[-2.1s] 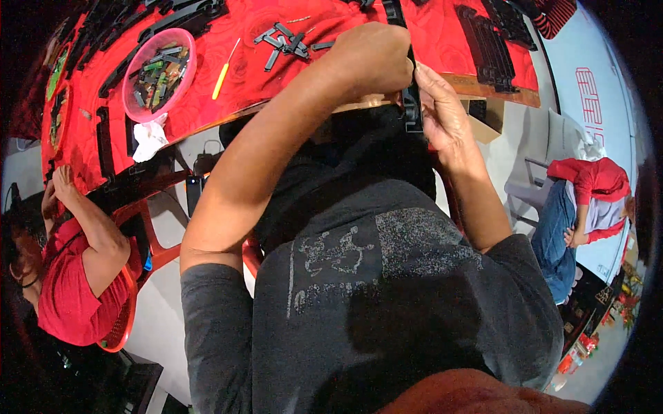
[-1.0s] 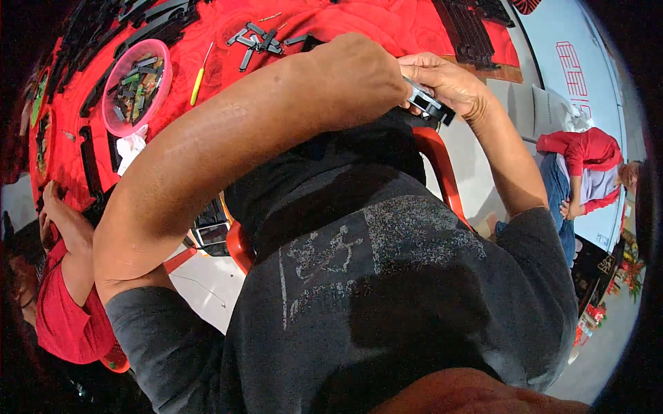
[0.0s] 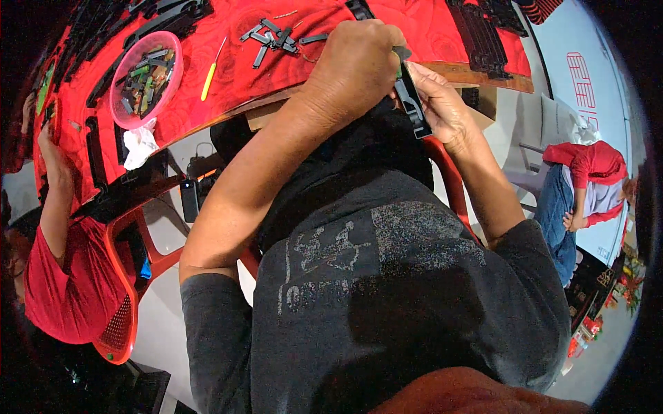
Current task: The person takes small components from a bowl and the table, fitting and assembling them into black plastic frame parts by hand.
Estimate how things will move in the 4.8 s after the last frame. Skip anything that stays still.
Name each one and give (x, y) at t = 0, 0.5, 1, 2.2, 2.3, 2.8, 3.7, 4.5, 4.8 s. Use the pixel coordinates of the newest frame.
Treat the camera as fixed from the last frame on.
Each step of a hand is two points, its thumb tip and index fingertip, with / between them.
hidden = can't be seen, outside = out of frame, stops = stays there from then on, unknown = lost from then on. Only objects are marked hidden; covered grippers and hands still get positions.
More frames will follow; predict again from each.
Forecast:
long black plastic frame: (403, 75) (400, 65) (400, 57) (403, 44) (403, 44) (407, 46) (417, 47) (410, 54) (404, 52)
small green insert: (400, 68) (396, 68) (395, 57) (398, 48) (398, 49) (400, 54) (411, 56) (411, 52) (403, 57)
left hand: (392, 55)/(393, 52) (386, 56)/(389, 51) (389, 76)/(386, 30) (393, 100)/(395, 55) (390, 100)/(394, 56) (395, 108)/(395, 65) (401, 108)/(399, 69) (406, 114)/(396, 68) (403, 114)/(391, 64)
right hand: (411, 67)/(391, 67) (412, 64)/(391, 62) (411, 61)/(393, 52) (415, 61)/(397, 54) (415, 62)/(397, 55) (420, 57)/(394, 54) (428, 61)/(410, 55) (419, 68)/(403, 65) (414, 74)/(397, 67)

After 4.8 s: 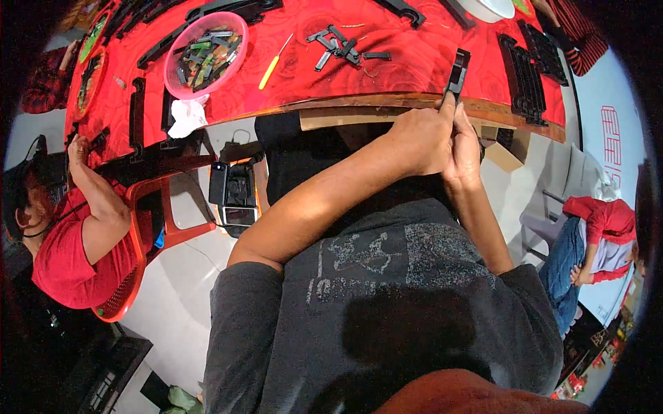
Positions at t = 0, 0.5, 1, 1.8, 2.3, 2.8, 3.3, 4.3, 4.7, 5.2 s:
long black plastic frame: (455, 85) (464, 101) (456, 99) (447, 97) (437, 97) (440, 99) (443, 99) (445, 94) (449, 101) (456, 105)
small dark plastic strip: (376, 55) (376, 55) (404, 52) hidden hidden hidden hidden hidden hidden hidden
left hand: (445, 143)/(442, 94) (370, 54)/(372, 45) (380, 56)/(382, 52) (429, 74)/(429, 79) (408, 85)/(404, 81) (423, 91)/(417, 85) (427, 87)/(423, 80) (430, 91)/(424, 80) (434, 87)/(430, 79) (443, 91)/(439, 82)
right hand: (460, 107)/(446, 97) (477, 100)/(460, 91) (475, 97)/(454, 89) (457, 90)/(440, 88) (452, 109)/(441, 86) (453, 113)/(443, 88) (446, 112)/(440, 91) (443, 108)/(443, 97) (443, 109)/(439, 113) (446, 107)/(442, 116)

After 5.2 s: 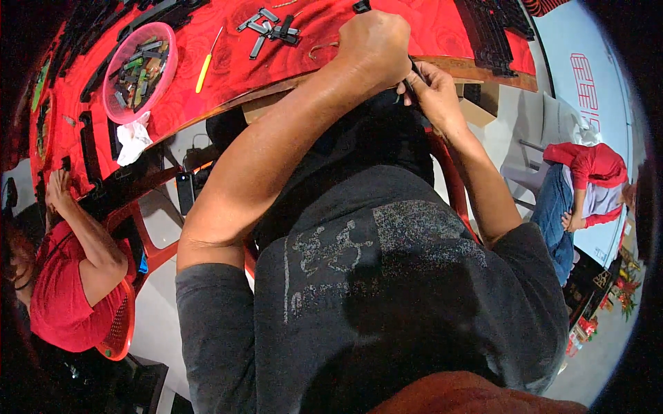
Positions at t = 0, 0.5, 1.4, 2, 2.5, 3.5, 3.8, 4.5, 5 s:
long black plastic frame: (411, 65) (408, 60) (408, 58) (409, 54) (406, 38) (385, 18) (389, 17) (396, 23) (399, 25)
left hand: (394, 53)/(388, 44) (389, 49)/(384, 40) (394, 49)/(386, 41) (398, 50)/(388, 37) (392, 43)/(393, 28) (390, 33)/(393, 41) (389, 29)/(402, 41) (400, 46)/(393, 46) (398, 42)/(393, 44)
right hand: (401, 69)/(398, 80) (404, 73)/(398, 79) (404, 71)/(399, 78) (404, 64)/(402, 75) (404, 55)/(402, 70) (389, 57)/(390, 58) (394, 55)/(394, 58) stops

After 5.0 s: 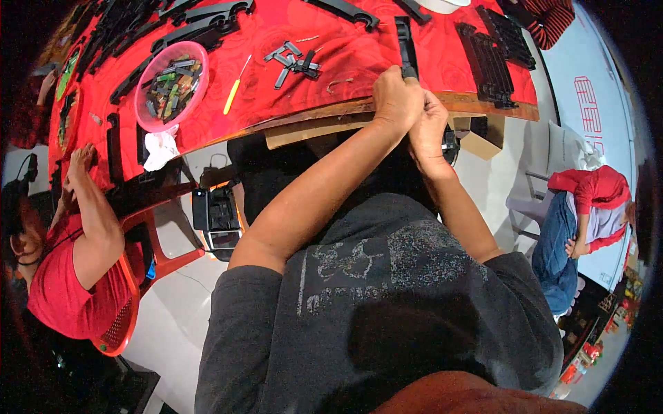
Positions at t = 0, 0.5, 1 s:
long black plastic frame: (408, 62) (427, 64) (433, 65)
left hand: (407, 79)/(403, 80) (416, 78)/(424, 52) (420, 90)/(427, 64)
right hand: (407, 93)/(403, 93) (421, 86)/(411, 88) (426, 93)/(419, 94)

